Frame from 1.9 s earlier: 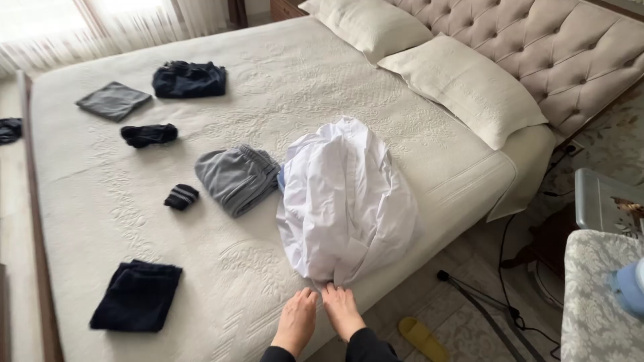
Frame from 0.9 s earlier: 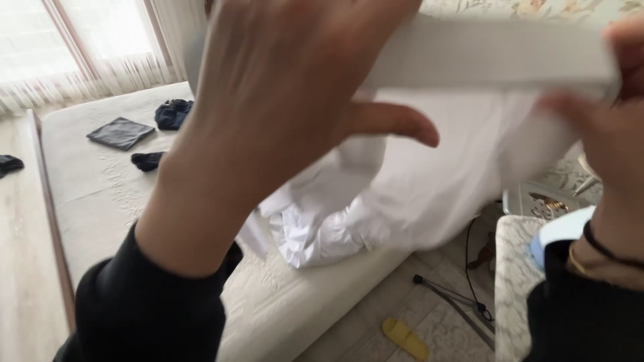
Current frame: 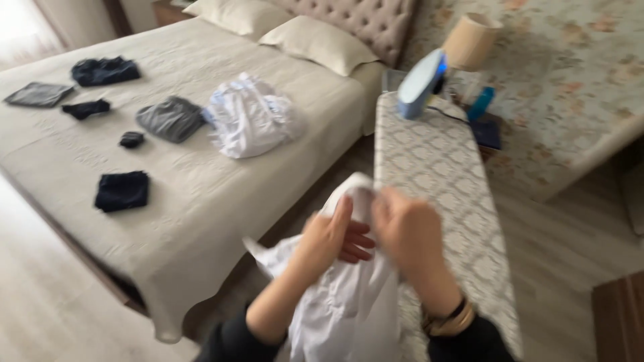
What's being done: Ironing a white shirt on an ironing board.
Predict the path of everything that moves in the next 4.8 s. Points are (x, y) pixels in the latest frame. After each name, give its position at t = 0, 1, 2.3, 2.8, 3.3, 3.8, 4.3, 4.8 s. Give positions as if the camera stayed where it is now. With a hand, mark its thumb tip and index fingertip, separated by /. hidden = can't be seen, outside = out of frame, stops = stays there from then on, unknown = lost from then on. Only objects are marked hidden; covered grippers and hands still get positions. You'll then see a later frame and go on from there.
white dress shirt: (342, 297) outside (608, 69) (498, 115) (405, 28) (440, 102) (423, 143) (424, 148)
left hand: (350, 199)/(362, 240) outside outside/(631, 87) (485, 81)/(475, 81) (442, 70)/(428, 60) (440, 198)/(427, 178) (424, 190)/(414, 181) (425, 171)/(414, 167)
right hand: (381, 199)/(384, 202) outside unknown

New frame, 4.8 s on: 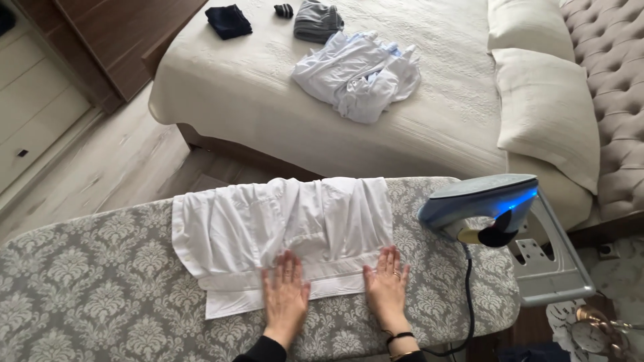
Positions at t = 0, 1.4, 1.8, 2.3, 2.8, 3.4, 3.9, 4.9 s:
white dress shirt: (287, 239) (302, 234) (287, 226) (298, 228) (295, 222) (289, 223) (283, 226) (274, 231)
blue steam iron: (481, 208) (442, 219) (348, 283) (244, 309) (253, 299) (243, 303) (258, 297) (280, 301)
left hand: (309, 281)/(297, 255) (444, 270)/(447, 250) (227, 286)/(209, 288) (193, 304)/(187, 316) (199, 287)/(196, 290) (196, 278)/(193, 280) (216, 272)/(212, 270) (259, 295)/(256, 285)
right hand: (367, 266)/(387, 247) (455, 230)/(465, 224) (349, 281)/(354, 255) (242, 309)/(258, 278) (256, 295)/(268, 268) (244, 299)/(256, 273) (260, 292)/(271, 267) (276, 296)/(282, 272)

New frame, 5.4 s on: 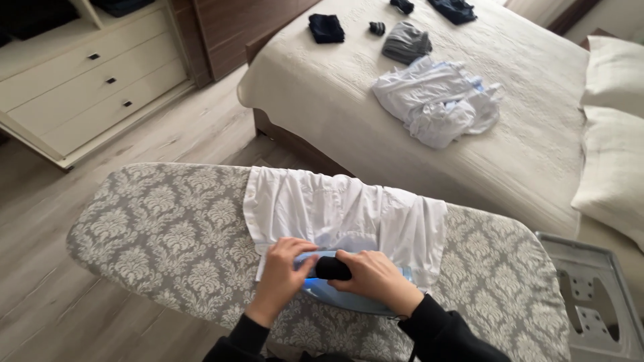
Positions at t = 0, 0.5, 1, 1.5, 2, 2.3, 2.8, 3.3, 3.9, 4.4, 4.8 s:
blue steam iron: (352, 282) (415, 286) (441, 292) (448, 300) (454, 302) (469, 303) (391, 282) (308, 270) (370, 277) (425, 289) (461, 286)
left hand: (313, 257)/(314, 248) (368, 267)/(384, 261) (387, 268)/(391, 264) (398, 263)/(401, 258) (411, 275)/(416, 270) (421, 281)/(425, 273) (322, 239)/(327, 231) (259, 236)/(262, 228) (310, 254)/(314, 246) (422, 290)/(431, 268) (499, 297)/(510, 276)
right hand: (332, 282)/(345, 262) (398, 285)/(408, 268) (433, 290)/(443, 275) (447, 305)/(453, 288) (446, 307)/(452, 290) (459, 304)/(463, 286) (384, 282)/(391, 265) (294, 270)/(305, 253) (362, 277)/(371, 263) (422, 292)/(426, 269) (496, 285)/(493, 275)

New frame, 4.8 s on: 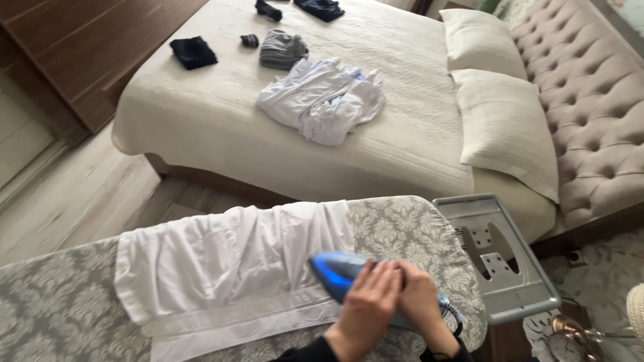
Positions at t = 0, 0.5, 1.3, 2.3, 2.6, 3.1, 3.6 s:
white dress shirt: (236, 277) (236, 277) (241, 271) (242, 258) (242, 258) (193, 258) (196, 169)
blue steam iron: (367, 287) (415, 229) (443, 235) stops
left hand: (390, 293)/(393, 269) (444, 289)/(461, 261) (260, 343)/(257, 324) (235, 327)/(253, 298) (230, 332)/(222, 297) (287, 243)/(279, 223) (100, 96)/(102, 99)
right hand: (394, 275)/(390, 266) (443, 262)/(452, 255) (302, 333)/(303, 320) (273, 325)/(258, 304) (324, 297)/(305, 279) (291, 228)/(284, 220) (263, 144)/(262, 135)

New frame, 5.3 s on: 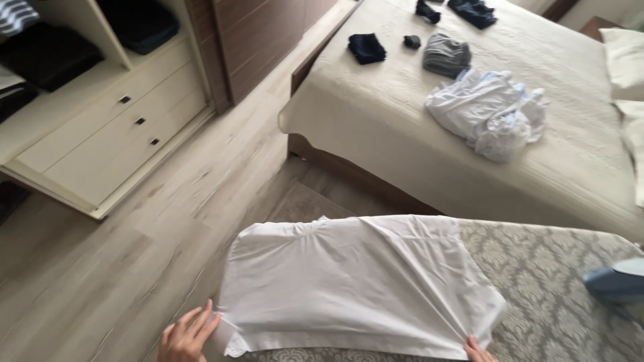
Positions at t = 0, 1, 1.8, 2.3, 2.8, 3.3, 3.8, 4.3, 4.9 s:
white dress shirt: (352, 287) (343, 285) (365, 282) (363, 283) (370, 288) (341, 281) (362, 278) (353, 285) (353, 285)
left hand: (211, 337)/(221, 314) (397, 338)/(399, 332) (283, 346)/(288, 326) (250, 352)/(254, 331) (339, 314)/(337, 289) (385, 335)/(375, 295) outside/(431, 328) outside outside

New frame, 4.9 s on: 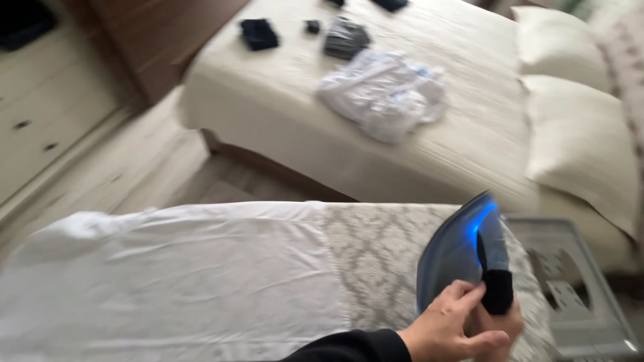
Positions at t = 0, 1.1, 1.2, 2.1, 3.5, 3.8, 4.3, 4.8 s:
blue steam iron: (465, 261) (130, 239) (129, 250) (117, 246) (221, 273) (225, 248) (238, 265) (285, 281)
left hand: (494, 345)/(473, 292) (181, 316)/(137, 283) (180, 314)/(135, 283) (180, 313)/(137, 280) (202, 312)/(168, 279) (203, 315)/(167, 282) (202, 317)/(168, 283) (233, 313)/(196, 285)
right hand: (449, 292)/(452, 279) (167, 218)/(182, 195) (174, 228)/(186, 203) (155, 230)/(163, 207) (265, 258)/(273, 233) (256, 232)/(267, 211) (273, 250)/(285, 228) (310, 267)/(320, 243)

